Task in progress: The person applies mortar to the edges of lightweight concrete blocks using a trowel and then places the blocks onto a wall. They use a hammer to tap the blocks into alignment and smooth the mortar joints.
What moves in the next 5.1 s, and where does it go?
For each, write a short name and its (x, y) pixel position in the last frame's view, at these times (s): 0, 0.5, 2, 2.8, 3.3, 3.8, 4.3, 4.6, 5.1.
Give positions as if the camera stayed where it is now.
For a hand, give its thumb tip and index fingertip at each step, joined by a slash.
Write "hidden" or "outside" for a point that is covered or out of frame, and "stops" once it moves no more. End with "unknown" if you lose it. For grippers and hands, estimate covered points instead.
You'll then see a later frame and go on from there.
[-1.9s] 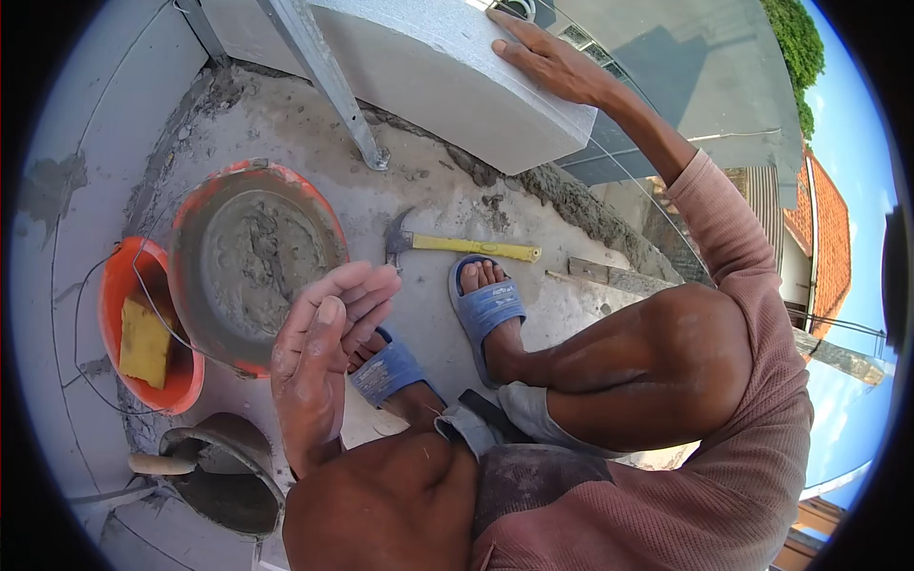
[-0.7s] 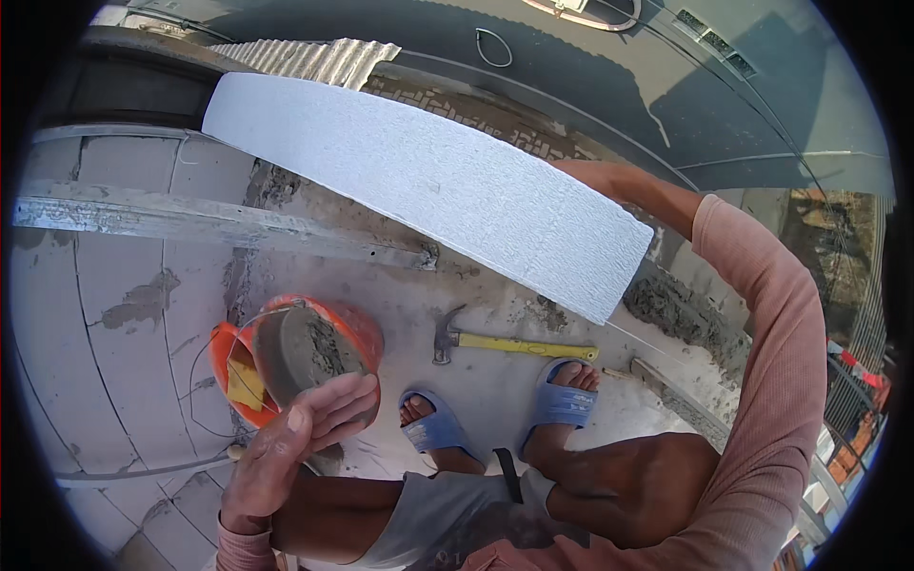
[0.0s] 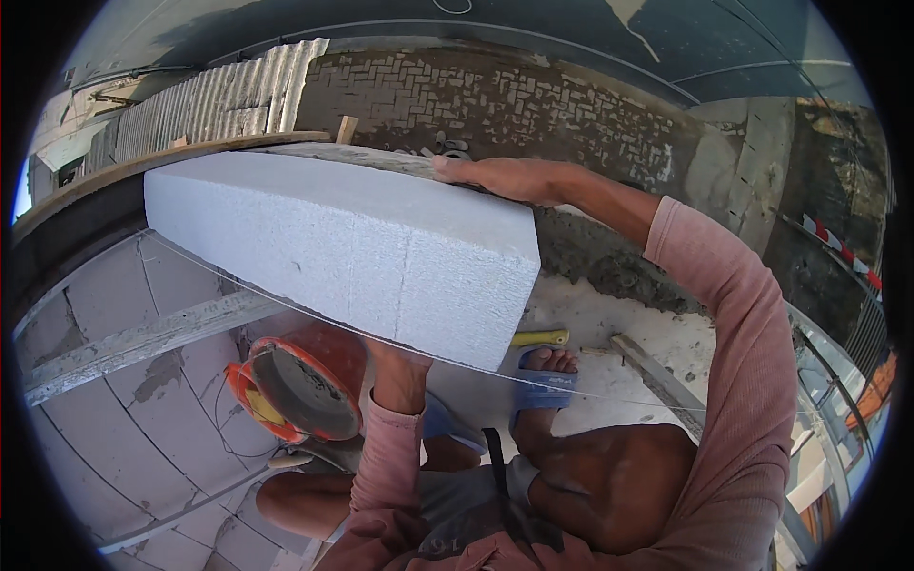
white lightweight concrete block: (350, 246) (358, 231) (367, 239) (293, 211) (259, 216) (302, 216) (300, 225) (314, 215) (340, 207)
right hand: (437, 162)/(445, 185) (434, 170)/(430, 196) (440, 164)/(443, 188) (416, 232)/(433, 139) (425, 293)/(397, 159) (403, 277)/(343, 163) (382, 315)/(350, 172) (407, 301)/(370, 168) (462, 314)/(368, 129)

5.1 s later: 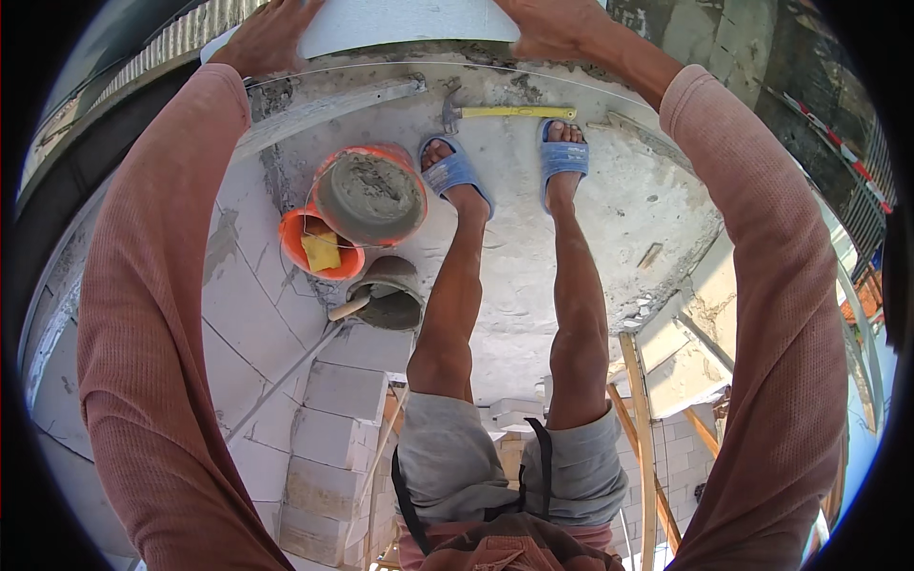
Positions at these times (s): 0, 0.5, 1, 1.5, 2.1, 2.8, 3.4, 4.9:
white lightweight concrete block: (407, 20) outside (662, 434) (630, 291) (616, 252) (571, 265) stops
dark mortar bucket: (387, 297) (387, 297) (387, 297) (387, 297) (387, 297) (387, 297) (384, 305) (371, 387)
wooden-handled trowel: (361, 301) (361, 301) (361, 301) (361, 301) (361, 301) (361, 301) (361, 301) (440, 304)

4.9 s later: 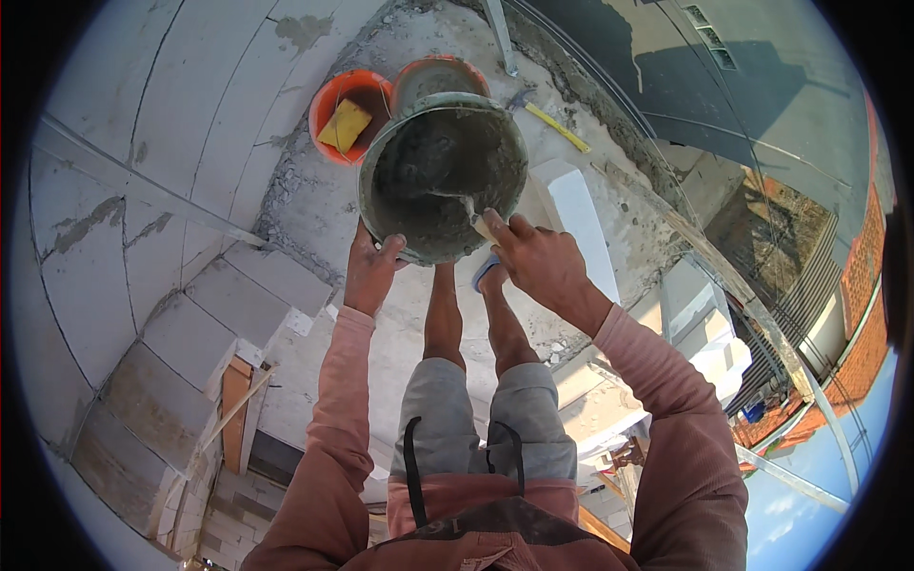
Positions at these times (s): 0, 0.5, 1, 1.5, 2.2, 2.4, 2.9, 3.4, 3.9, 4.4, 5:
dark mortar bucket: (443, 178) (461, 167) (465, 166) (454, 158) (448, 145) (447, 168) (469, 177) (463, 188) (476, 187) (454, 167) (445, 145)
wooden-handled trowel: (466, 204) (521, 150) (557, 164) (542, 149) (515, 166) (497, 219) (486, 219) (471, 235) (497, 229) (481, 216) (541, 159)
left hand: (400, 236)/(384, 202) (422, 225)/(395, 183) (417, 226)/(399, 191) (407, 225)/(393, 198) (397, 219)/(386, 193) (395, 228)/(386, 200) (404, 229)/(395, 201) (394, 240)/(381, 214) (414, 240)/(407, 212) (396, 216)/(387, 180) (385, 205)/(372, 160)
right hand: (503, 247)/(499, 204) (541, 201)/(548, 161) (569, 223)/(583, 198) (545, 228)/(561, 186) (534, 233)/(546, 188) (528, 270)/(535, 227) (518, 272)/(528, 231) (506, 295)/(516, 258) (521, 289)/(528, 250) (506, 283)/(510, 234) (564, 202)/(574, 168)

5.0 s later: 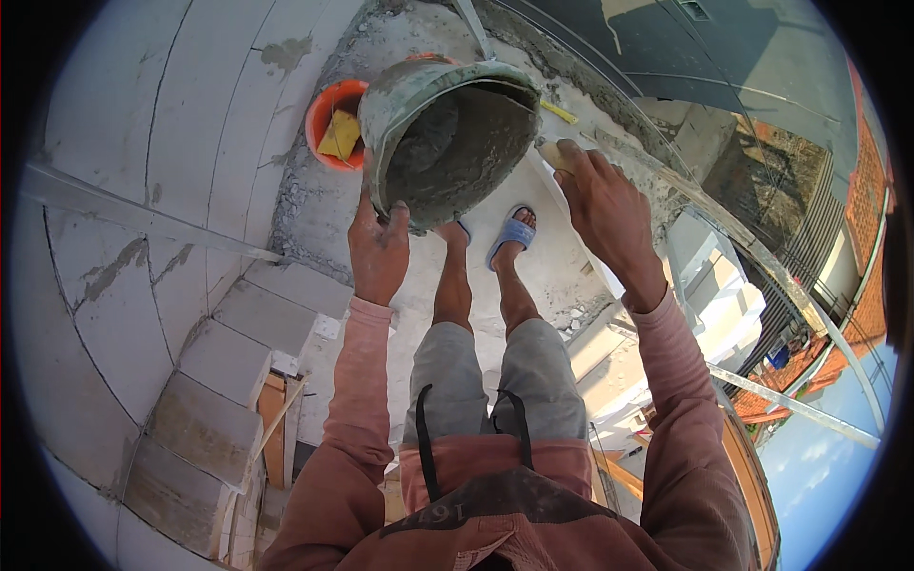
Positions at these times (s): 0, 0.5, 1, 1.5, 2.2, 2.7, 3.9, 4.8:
dark mortar bucket: (448, 143) (470, 107) (482, 64) (430, 119) (435, 205) (439, 201) (435, 183) (438, 131)
wooden-handled trowel: (534, 140) (491, 152) (540, 97) (603, 16) outside outside (513, 5) (493, 150)
left hand: (402, 202)/(383, 164) (409, 168)/(392, 128) (460, 127)/(443, 116) (432, 179)/(411, 170) (445, 251)/(428, 247) (450, 249)/(434, 243) (442, 229)/(420, 228) (412, 191)/(388, 170)
right hand: (559, 176)/(564, 145) (529, 173)/(520, 158) (591, 121)/(576, 114) (647, 34)/(632, 35) outside outside (534, 7)/(530, 11) (526, 201)/(512, 160)

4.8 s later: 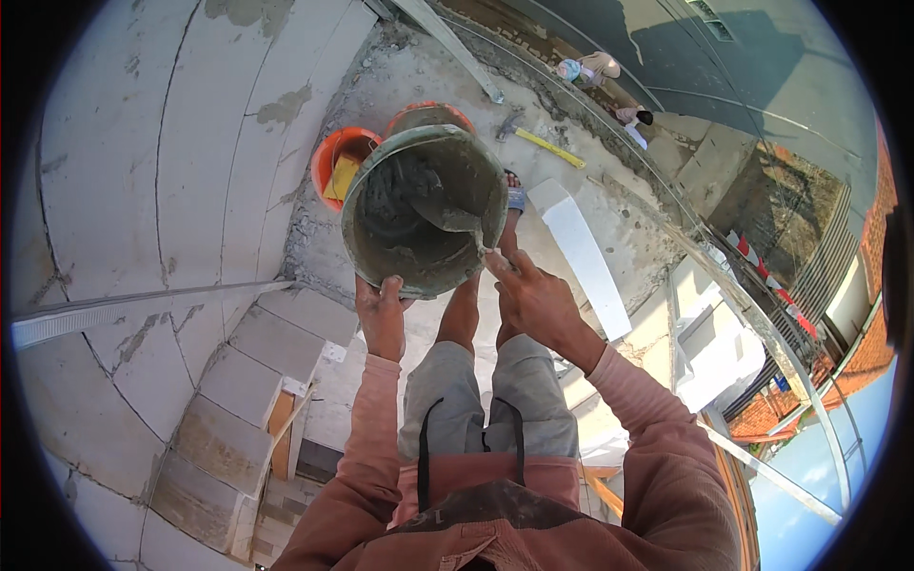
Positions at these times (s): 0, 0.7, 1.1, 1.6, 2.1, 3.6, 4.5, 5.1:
dark mortar bucket: (424, 211) (428, 233) (430, 233) (426, 234) (424, 221) (395, 198) (409, 163) (410, 231)
wooden-handled trowel: (476, 236) (477, 222) (477, 232) (460, 218) (458, 195) (467, 203) (561, 131) (509, 32)
left hand: (397, 276)/(378, 248) (392, 293)/(379, 265) (395, 294)/(384, 267) (400, 290)/(385, 260) (383, 280)/(361, 243) (350, 283)/(322, 232) (397, 238)/(383, 229) (404, 288)/(393, 285)
right hand: (505, 287)/(493, 247) (496, 292)/(486, 256) (497, 294)/(490, 260) (481, 280)/(478, 243) (492, 283)/(483, 226) (512, 212)/(494, 187) (620, 144)/(594, 138) (520, 39)/(516, 30)

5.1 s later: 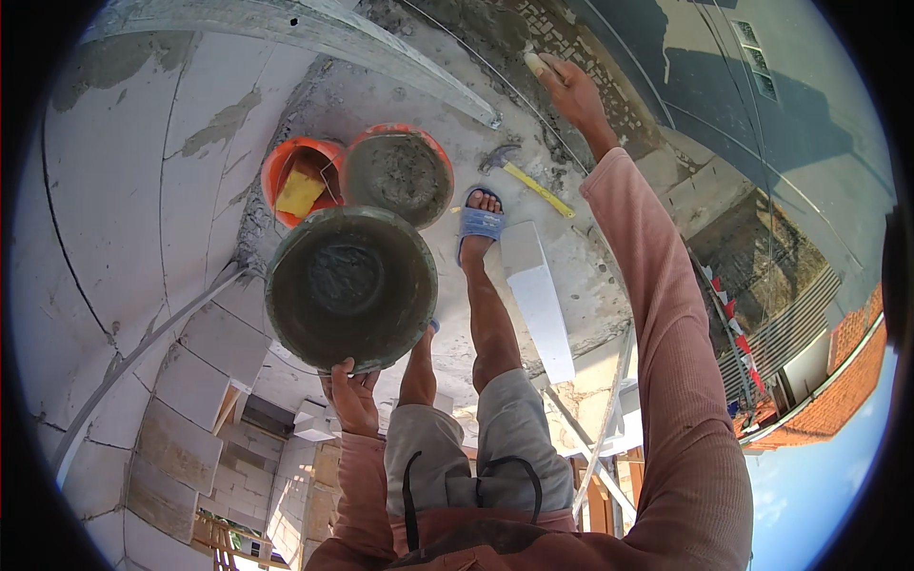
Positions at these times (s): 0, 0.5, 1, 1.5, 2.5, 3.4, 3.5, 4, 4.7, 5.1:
dark mortar bucket: (351, 290) (365, 293) (363, 292) (338, 305) (340, 305) (365, 271) stops
wooden-handled trowel: (526, 51) (513, 62) (525, 77) (591, 151) (553, 134) (547, 128) (549, 131) (548, 153) (534, 134) (542, 101)
left hand: (338, 360)/(329, 346) (358, 363)/(344, 345) (357, 363)/(344, 344) (330, 374)/(328, 350) (301, 333)/(294, 309) (326, 281)/(324, 254) (325, 280)/(322, 254) (321, 271)/(320, 247) stops
right hand: (537, 66)/(536, 50) (526, 80)/(526, 63) (539, 98)/(540, 80) (607, 188)/(606, 169) (560, 169)/(571, 152) (553, 157)/(563, 139) (555, 161)/(565, 143) (569, 170)/(568, 170) (557, 154)/(549, 146) (550, 127)/(560, 107)

